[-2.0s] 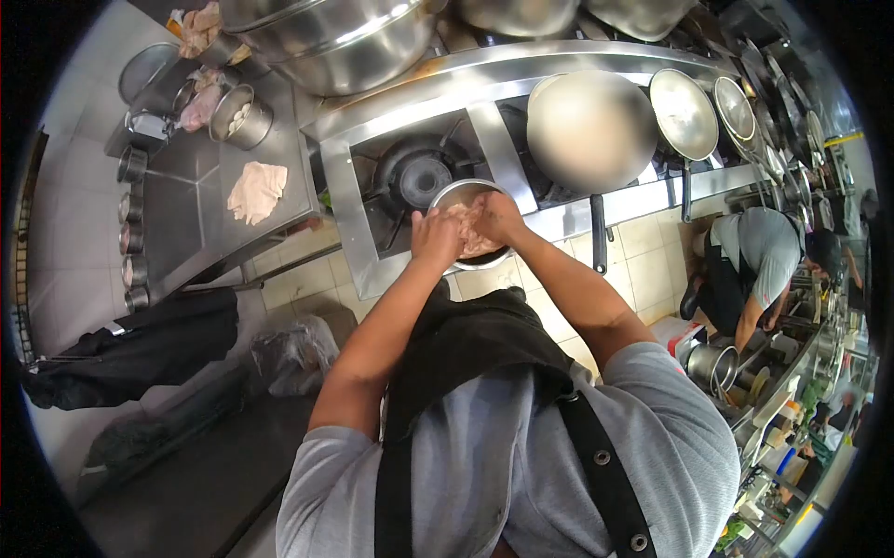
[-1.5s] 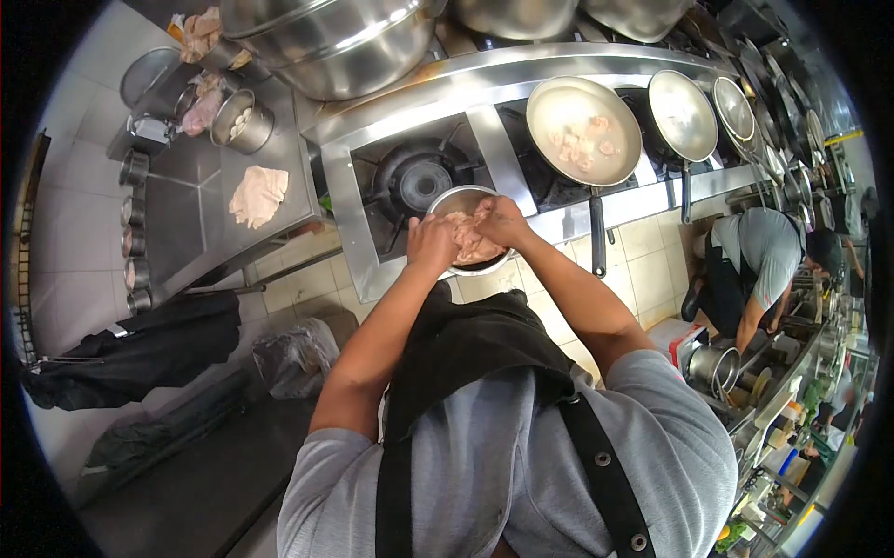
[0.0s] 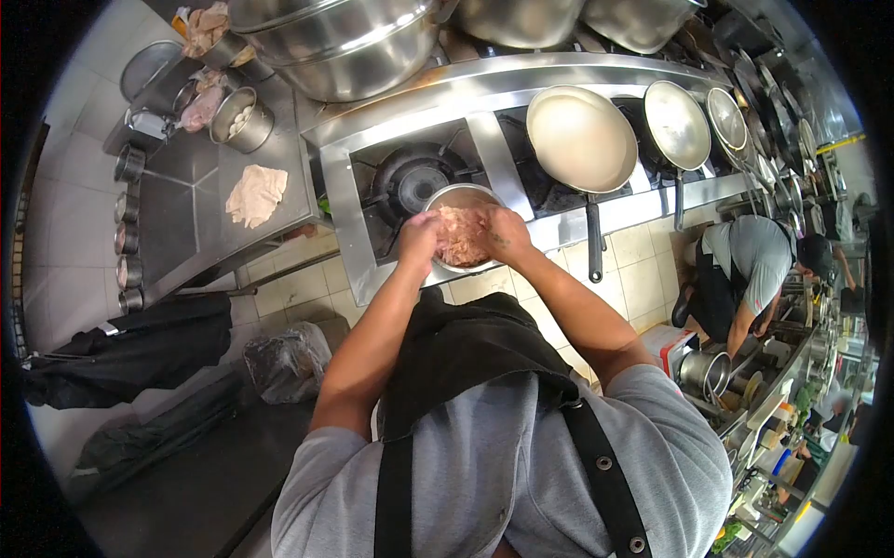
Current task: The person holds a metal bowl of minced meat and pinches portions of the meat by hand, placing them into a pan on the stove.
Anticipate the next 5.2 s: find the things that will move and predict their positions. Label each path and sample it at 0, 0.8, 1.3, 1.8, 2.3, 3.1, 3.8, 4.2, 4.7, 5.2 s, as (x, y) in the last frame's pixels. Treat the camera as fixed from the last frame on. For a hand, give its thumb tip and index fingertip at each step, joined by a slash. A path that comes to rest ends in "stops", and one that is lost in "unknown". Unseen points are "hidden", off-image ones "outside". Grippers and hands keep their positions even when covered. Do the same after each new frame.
portion of raw pink meat: (461, 223) (455, 223) (457, 219) (459, 226) (470, 229) (508, 207) (604, 165) hidden hidden hidden
left hand: (440, 214)/(443, 210) (447, 215)/(455, 208) (446, 218)/(453, 213) (445, 213)/(455, 206) (460, 221)/(464, 215) (453, 228)/(453, 225) (444, 225)/(442, 232) (431, 225)/(424, 248) (428, 240)/(419, 253) (460, 253)/(450, 220)
right hand: (483, 229)/(475, 211) (464, 230)/(458, 205) (460, 224)/(459, 212) (457, 231)/(458, 213) (469, 233)/(467, 216) (504, 198)/(498, 198) (603, 163)/(605, 162) (464, 240)/(476, 213) (463, 240)/(463, 220) (464, 241)/(455, 219)

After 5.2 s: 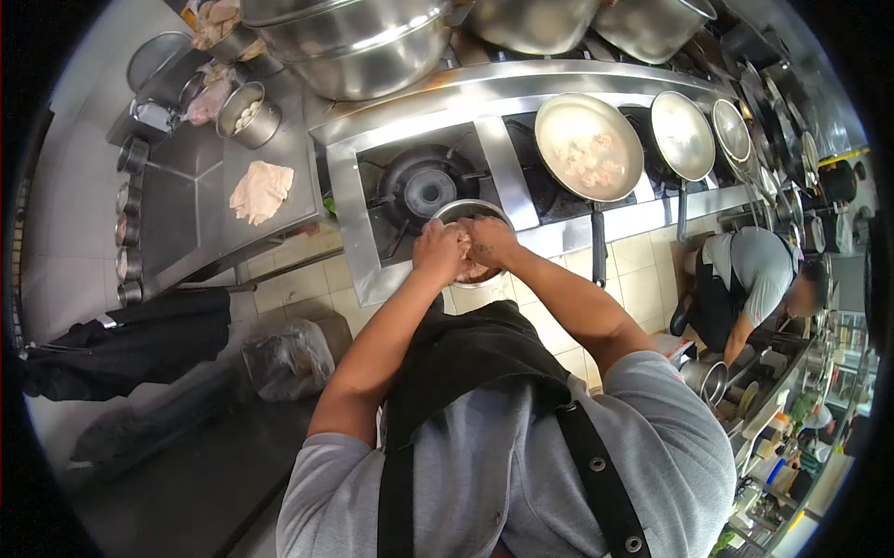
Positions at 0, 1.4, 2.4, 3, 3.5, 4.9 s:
portion of raw pink meat: hidden (492, 212) (467, 215) (476, 213) (495, 207) (582, 150)
left hand: (467, 257)/(457, 224) (505, 250)/(491, 214) (467, 225)/(468, 212) (471, 220)/(468, 208) (474, 232)/(473, 214) (472, 230)/(470, 217)
right hand: (471, 245)/(462, 223) (487, 220)/(491, 207) (486, 214)/(489, 188) (485, 222)/(492, 217) (498, 195)/(491, 205) (579, 147)/(582, 156)

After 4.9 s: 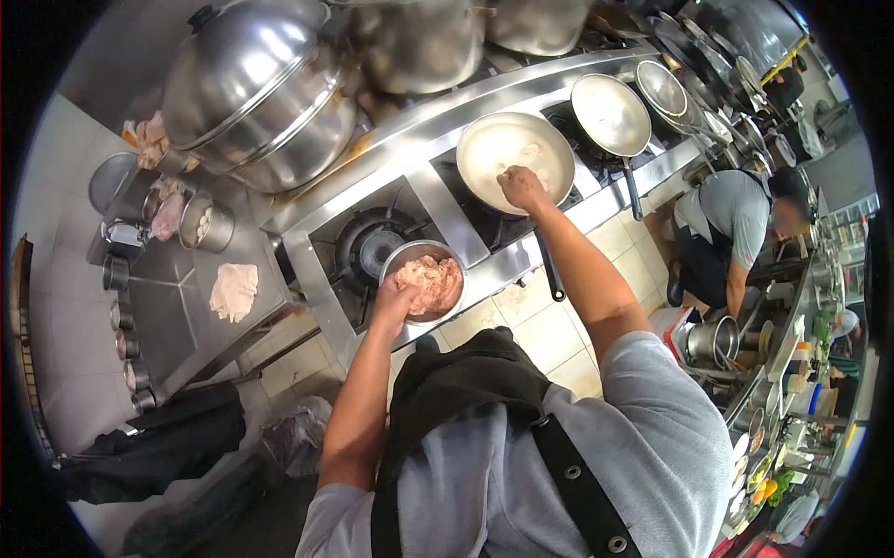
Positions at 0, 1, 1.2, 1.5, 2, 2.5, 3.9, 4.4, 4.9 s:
portion of raw pink meat: hidden (413, 276) (417, 275) (416, 277) (439, 268) (445, 261) (414, 293) (414, 290) (415, 286)
left hand: (418, 283)/(415, 270) (417, 285)/(412, 269) (425, 282)/(415, 267) (424, 285)/(412, 268) (418, 283)/(419, 268) (417, 286)/(421, 267) (379, 247)/(394, 278) (401, 271)/(405, 284) (409, 271)/(414, 265)
right hand: (498, 170)/(506, 177) (422, 282)/(415, 267) (426, 274)/(425, 266) (427, 281)/(422, 272) (430, 272)/(431, 274) (435, 265)/(437, 262) (429, 291)/(428, 281) (406, 304)/(410, 290) (413, 287)/(409, 269)

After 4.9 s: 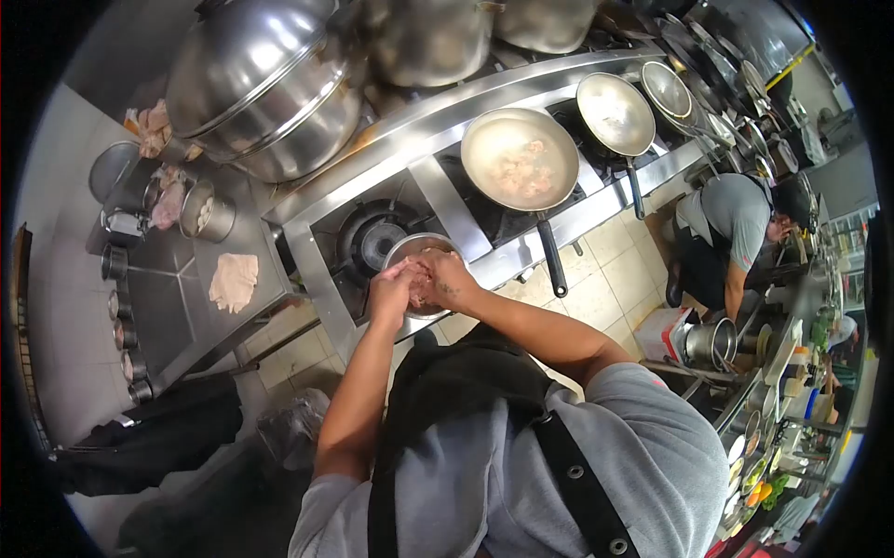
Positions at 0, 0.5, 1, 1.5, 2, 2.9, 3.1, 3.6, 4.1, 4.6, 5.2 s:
portion of raw pink meat: (418, 279) (460, 191) (490, 141) hidden hidden hidden hidden hidden hidden hidden hidden
portion of raw pink meat: hidden hidden hidden hidden (414, 257) (435, 252) (430, 257) (481, 173) (485, 158) hidden hidden
portion of raw pink meat: hidden hidden hidden hidden hidden hidden hidden hidden hidden (417, 266) (444, 233)
left hand: (412, 264)/(416, 258) (400, 256)/(399, 249) (403, 274)/(402, 267) (372, 246)/(372, 239) (416, 277)/(410, 246) (403, 266)/(405, 259) (420, 266)/(420, 259) (415, 275)/(411, 250) (414, 274)/(405, 254) (421, 279)/(413, 261) (412, 275)/(410, 265)
right hand: (415, 280)/(412, 261) (459, 178)/(452, 182) (480, 138)/(486, 140) (405, 291)/(402, 277) (413, 269)/(408, 253) (435, 247)/(431, 245) (430, 255)/(423, 252) (473, 163)/(476, 167) (477, 165)/(482, 164) (424, 279)/(420, 264) (447, 220)/(436, 225)

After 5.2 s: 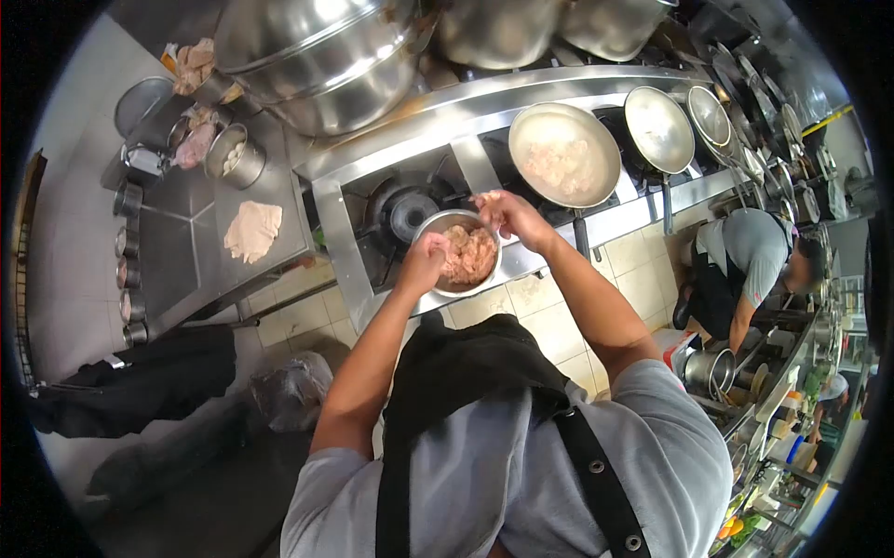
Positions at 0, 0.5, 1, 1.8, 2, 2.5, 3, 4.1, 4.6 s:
portion of raw pink meat: (487, 212) (534, 133) hidden hidden hidden hidden hidden hidden hidden
portion of raw pink meat: hidden hidden hidden (465, 225) (461, 223) (453, 245) (459, 240) (464, 239) (553, 157)
right hand: (493, 200)/(480, 202) (528, 127)/(541, 126) (467, 223)/(462, 204) (472, 224)/(465, 224) (466, 222)/(458, 219) (458, 250)/(454, 241) (460, 247)/(459, 238) (473, 247)/(474, 242) (563, 141)/(551, 141)

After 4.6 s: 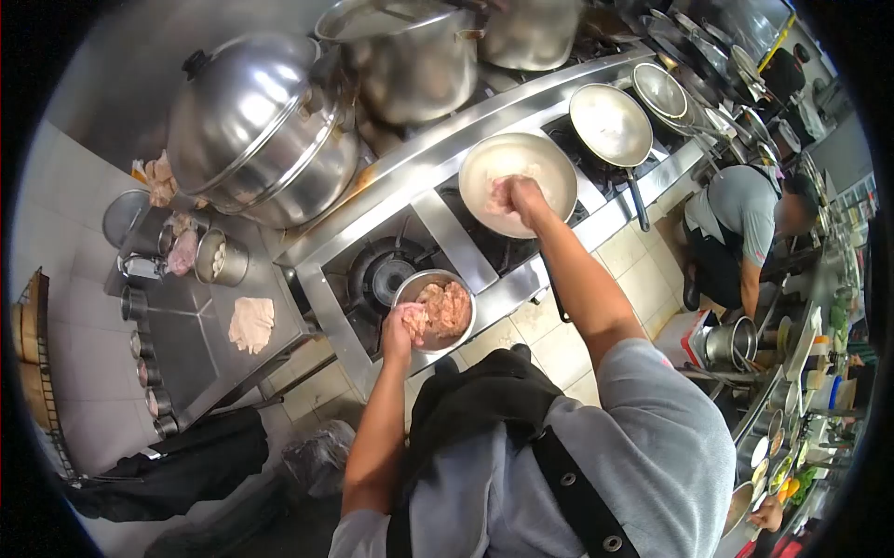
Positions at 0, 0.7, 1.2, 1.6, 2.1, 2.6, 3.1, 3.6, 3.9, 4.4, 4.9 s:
portion of raw pink meat: hidden (406, 316) (425, 309) (423, 304) (422, 304) (421, 309) (430, 305) (424, 307) (429, 313) (491, 255) (542, 175)
left hand: (407, 305)/(417, 301) (415, 307)/(417, 301) (421, 307)/(419, 301) (420, 303)/(418, 300) (420, 306)/(417, 304) (421, 307)/(418, 300) (419, 318)/(417, 302) (415, 314)/(416, 301) (418, 315)/(416, 309) (401, 299)/(407, 315) (414, 312)/(419, 312)
right hand: (506, 177)/(495, 181) (441, 292)/(412, 266) (432, 302)/(432, 300) (431, 311)/(431, 302) (426, 310)/(424, 297) (429, 318)/(425, 311) (430, 307)/(430, 311) (424, 302)/(430, 300) (432, 304)/(422, 299) (482, 224)/(489, 247) (541, 169)/(541, 169)

